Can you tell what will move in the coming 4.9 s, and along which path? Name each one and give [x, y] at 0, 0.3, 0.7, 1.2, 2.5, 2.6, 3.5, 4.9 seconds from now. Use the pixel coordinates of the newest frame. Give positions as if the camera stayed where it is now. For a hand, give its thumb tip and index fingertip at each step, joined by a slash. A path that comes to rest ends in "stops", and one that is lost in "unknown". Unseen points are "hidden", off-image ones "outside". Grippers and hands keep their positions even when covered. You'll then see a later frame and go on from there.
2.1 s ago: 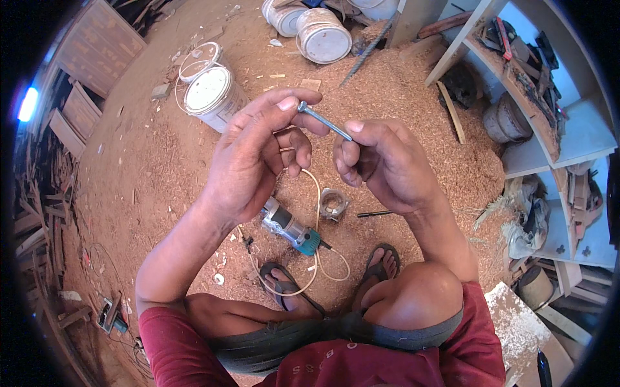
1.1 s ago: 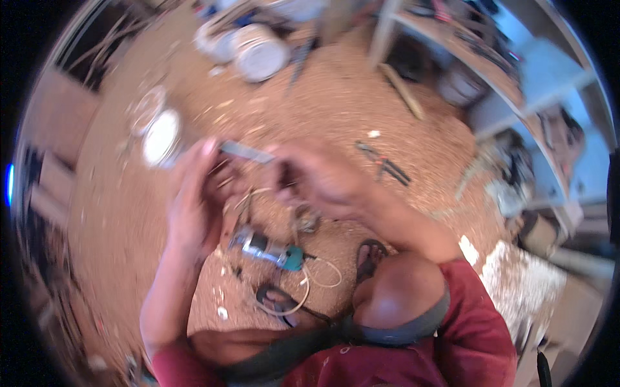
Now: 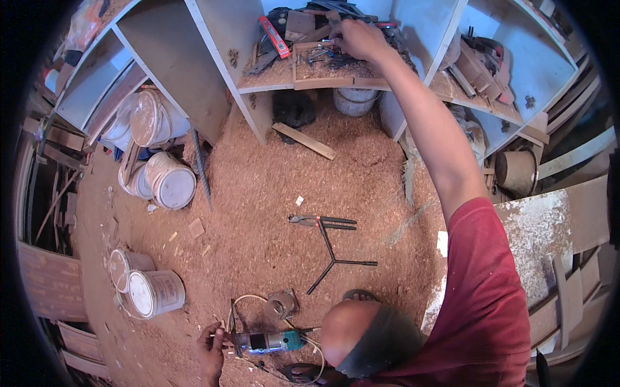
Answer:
long silver bolt: [325, 43] [319, 12] hidden hidden [173, 358] [172, 361] [253, 332] [265, 351]
left hand: [220, 330]/[220, 326] [217, 328]/[215, 324] [214, 327]/[213, 322] [213, 333]/[213, 326] [178, 362]/[164, 351] [177, 363]/[165, 353] [240, 365]/[239, 361] [272, 353]/[270, 347]
right hand: [335, 41]/[336, 35] [332, 23]/[329, 17] [371, 49]/[367, 44] [377, 37]/[380, 31] [188, 361]/[179, 361] [188, 363]/[178, 365] [255, 325]/[253, 321] [270, 348]/[267, 345]

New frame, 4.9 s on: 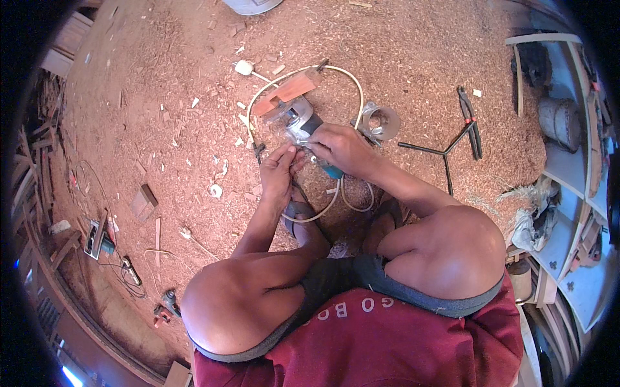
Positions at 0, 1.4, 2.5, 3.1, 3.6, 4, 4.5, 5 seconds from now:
long silver bolt: [302, 143] [320, 140] [314, 153] [310, 154] [307, 142] [303, 142] stops
left hand: [292, 150]/[294, 142] [302, 165]/[298, 158] [303, 163]/[297, 148] [309, 161]/[300, 147] [296, 150]/[288, 138] stops
right hand: [314, 147]/[313, 140] [332, 140]/[332, 132] [321, 157]/[318, 151] [319, 161]/[316, 153] [321, 147]/[319, 139] [311, 144]/[310, 138] [306, 142]/[319, 136] [310, 146]/[317, 138]

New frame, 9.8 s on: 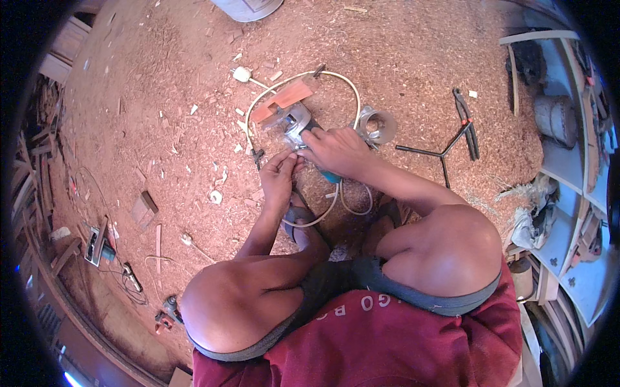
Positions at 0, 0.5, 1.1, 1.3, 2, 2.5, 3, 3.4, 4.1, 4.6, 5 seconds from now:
left hand: [292, 155]/[294, 149] [292, 157]/[293, 151] [293, 156]/[294, 149] [293, 156]/[294, 149] [295, 156]/[295, 149] [294, 157]/[292, 148] [293, 159]/[291, 148] [293, 159]/[289, 147] [294, 159]/[289, 147] [293, 159]/[289, 148] [283, 158]/[280, 147]
right hand: [309, 150]/[315, 141] [307, 152]/[313, 142] [311, 151]/[315, 143] [314, 151]/[314, 142] [314, 150]/[316, 143] [311, 151]/[315, 142] [311, 148]/[315, 141] [311, 150]/[314, 143] [308, 149]/[313, 142] [309, 150]/[315, 145] [368, 150]/[375, 146]

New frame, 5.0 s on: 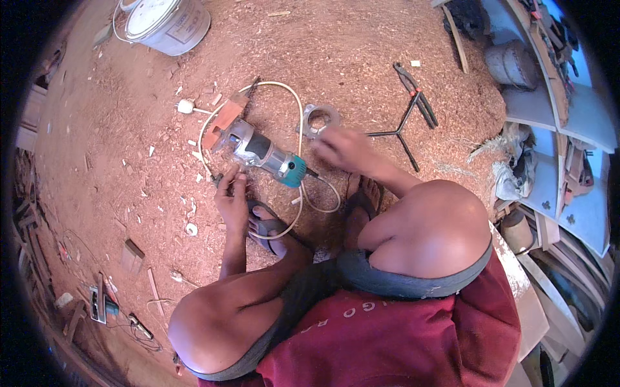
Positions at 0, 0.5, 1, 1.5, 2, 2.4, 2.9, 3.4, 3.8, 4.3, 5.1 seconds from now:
black Y-shaped socket wrench: [398, 133] [396, 130] [417, 52] [329, 61] [354, 69] [388, 58] [363, 117] [300, 134] stops
clear plastic router base: [319, 121] [319, 121] [319, 121] [319, 121] [319, 121] [319, 124] [325, 48] [324, 58] stops
left hand: [238, 178]/[233, 168] [166, 152]/[159, 139] [238, 99]/[238, 98] [252, 107]/[249, 87] [272, 143]/[274, 115] [312, 144]/[334, 104] [319, 53]/[309, 27] [238, 173]/[237, 150] [257, 166]/[258, 146] [257, 165]/[257, 151] [266, 163]/[263, 148]
right hand: [314, 148]/[321, 142] [395, 129]/[391, 122] [402, 41]/[413, 50] [328, 54]/[313, 53] [340, 68]/[346, 51] [380, 59]/[392, 45] [358, 118]/[361, 99] [300, 138]/[297, 127] [300, 139]/[291, 127] [298, 146]/[279, 137] [295, 139]/[304, 122]

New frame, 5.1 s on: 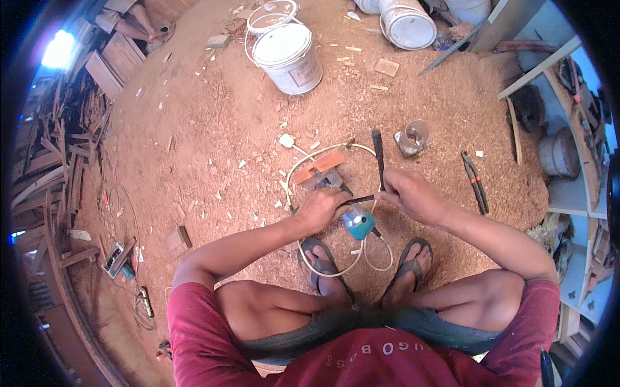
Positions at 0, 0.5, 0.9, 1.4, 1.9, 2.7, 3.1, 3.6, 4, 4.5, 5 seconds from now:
right hand: [381, 196]/[391, 185] [396, 202]/[388, 196] [375, 193]/[388, 184] [385, 201]/[393, 191] [388, 196]/[386, 181] [386, 202]/[388, 192] [381, 207]/[386, 193] [387, 196]/[388, 183] [387, 189]/[394, 184] [389, 202]/[393, 194] [384, 210]/[382, 196]

